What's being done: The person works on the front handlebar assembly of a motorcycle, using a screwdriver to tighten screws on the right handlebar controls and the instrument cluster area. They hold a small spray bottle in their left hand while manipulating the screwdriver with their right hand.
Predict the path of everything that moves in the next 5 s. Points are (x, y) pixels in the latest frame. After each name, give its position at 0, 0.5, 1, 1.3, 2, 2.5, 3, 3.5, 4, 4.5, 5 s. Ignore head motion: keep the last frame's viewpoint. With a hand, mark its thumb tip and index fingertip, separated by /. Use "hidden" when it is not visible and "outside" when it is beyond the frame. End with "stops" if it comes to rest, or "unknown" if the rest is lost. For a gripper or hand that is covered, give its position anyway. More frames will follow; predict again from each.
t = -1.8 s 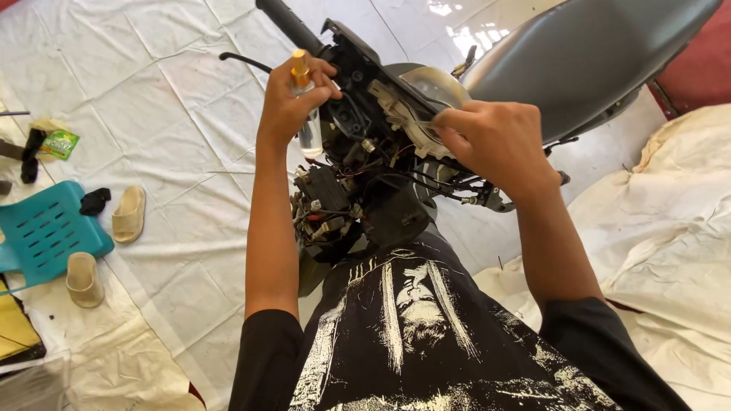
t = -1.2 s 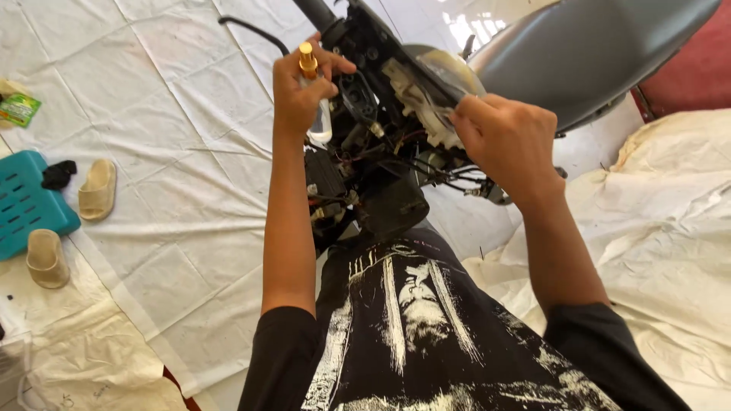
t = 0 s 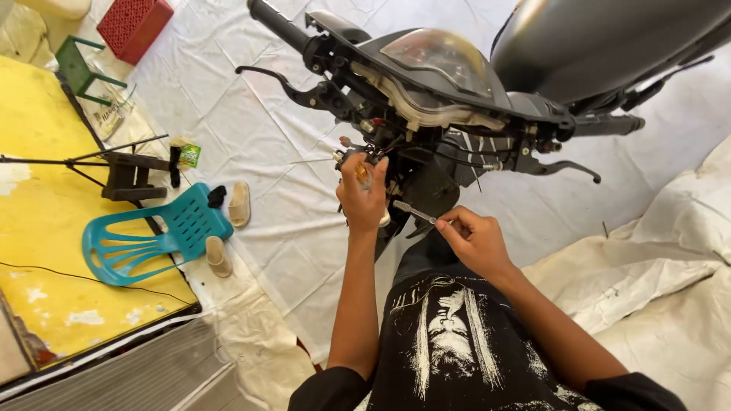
small clear spray bottle with gold cap: (369, 186) (380, 197) (376, 231) (349, 271) (318, 260) (336, 217) (351, 190) (354, 195) (345, 202) stops
slim gray toothbrush-like tool: (425, 217) (446, 218) (437, 204) (387, 142) (385, 137) (391, 145) (383, 151) (383, 150) (378, 142) (387, 149) (368, 134)
left hand: (386, 161)/(366, 154) (402, 172)/(378, 158) (402, 216)/(373, 194) (368, 266)/(330, 225) (333, 262)/(330, 227) (355, 219)/(341, 181) (368, 187)/(359, 170) (366, 190)/(356, 172) (353, 196)/(341, 175) (360, 197)/(346, 177) (359, 195)/(348, 173)
right hand: (441, 223)/(441, 222) (464, 226)/(463, 224) (452, 221)/(448, 206) (396, 153)/(390, 147) (394, 147)/(385, 143) (399, 162)/(393, 157) (394, 164)/(389, 156) (395, 164)/(387, 159) (390, 153)/(382, 147) (397, 164)/(389, 158) (378, 152)/(371, 149)

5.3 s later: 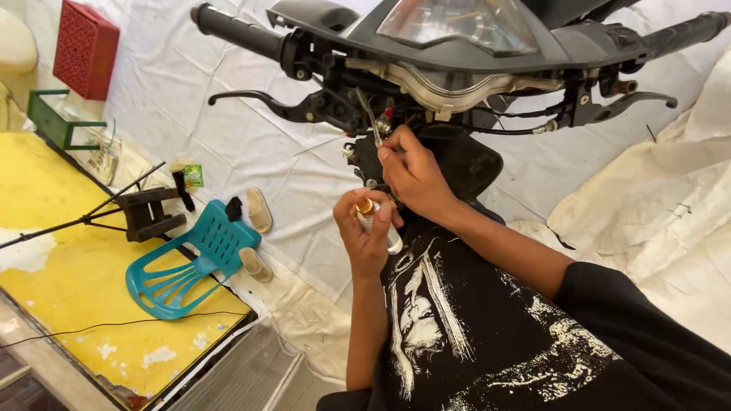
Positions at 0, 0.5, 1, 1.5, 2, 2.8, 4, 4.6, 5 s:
small clear spray bottle with gold cap: (375, 221) (372, 226) (367, 227) (350, 233) (340, 238) (344, 238) (335, 244) (336, 235) (326, 230)
slim gray toothbrush-like tool: (375, 129) (393, 134) (386, 114) (399, 115) (392, 105) (360, 96) (370, 113) (371, 127) (390, 140)
left hand: (385, 207)/(362, 190) (387, 214)/(365, 198) (386, 216)/(367, 200) (369, 225)/(350, 206) (361, 229)/(343, 211) (367, 232)/(347, 212) (352, 237)/(338, 217) (355, 231)/(339, 208) (343, 223)/(327, 203)
right hand: (385, 151)/(381, 154) (408, 154)/(399, 162) (403, 133)/(399, 145) (408, 140)/(422, 133) (408, 111)/(412, 102) (373, 78)/(399, 88) (379, 114)/(404, 113) (385, 141)/(393, 138) (401, 142)/(403, 141)

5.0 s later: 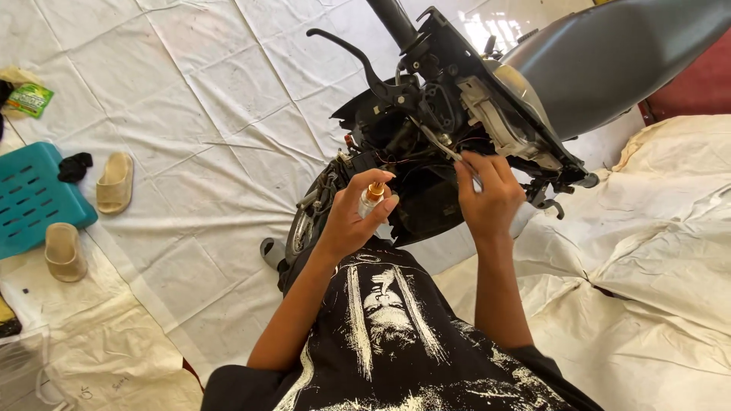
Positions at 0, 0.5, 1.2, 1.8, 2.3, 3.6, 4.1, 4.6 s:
small clear spray bottle with gold cap: (372, 202) (363, 207) (368, 208) (383, 210) (367, 219) (230, 249) (132, 251) (210, 202)
slim gray toothbrush-like tool: (449, 152) (440, 137) (446, 145) (448, 152) (455, 158) (432, 115) (429, 124) (422, 132)
left hand: (394, 201)/(391, 176) (385, 204)/(382, 179) (388, 207)/(385, 182) (401, 209)/(397, 184) (385, 215)/(376, 192) (250, 257)/(250, 230) (158, 246)/(152, 215) (231, 212)/(239, 184)
right hand: (458, 158)/(461, 157) (446, 141)/(450, 144) (456, 155)/(461, 159) (453, 156)/(458, 155) (460, 162)/(465, 163) (431, 134)/(433, 137) (426, 141)/(425, 149) (417, 149)/(418, 151)

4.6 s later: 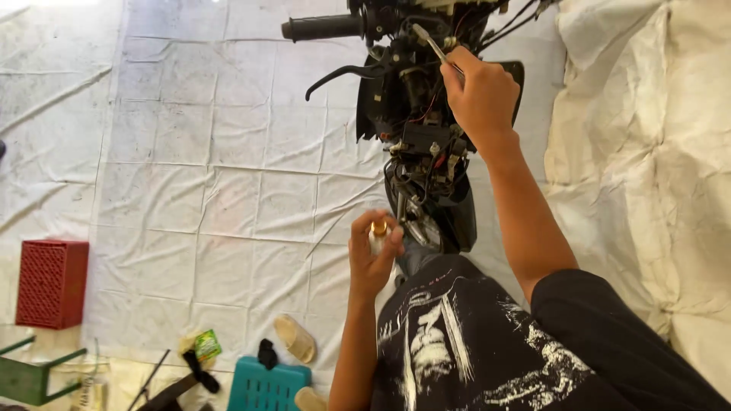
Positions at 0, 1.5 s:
small clear spray bottle with gold cap: (383, 241) (338, 51)
slim gray toothbrush-like tool: (439, 53) (401, 75)
left hand: (399, 234)/(384, 212) (345, 61)/(362, 44)
right hand: (449, 66)/(451, 66) (394, 86)/(397, 91)

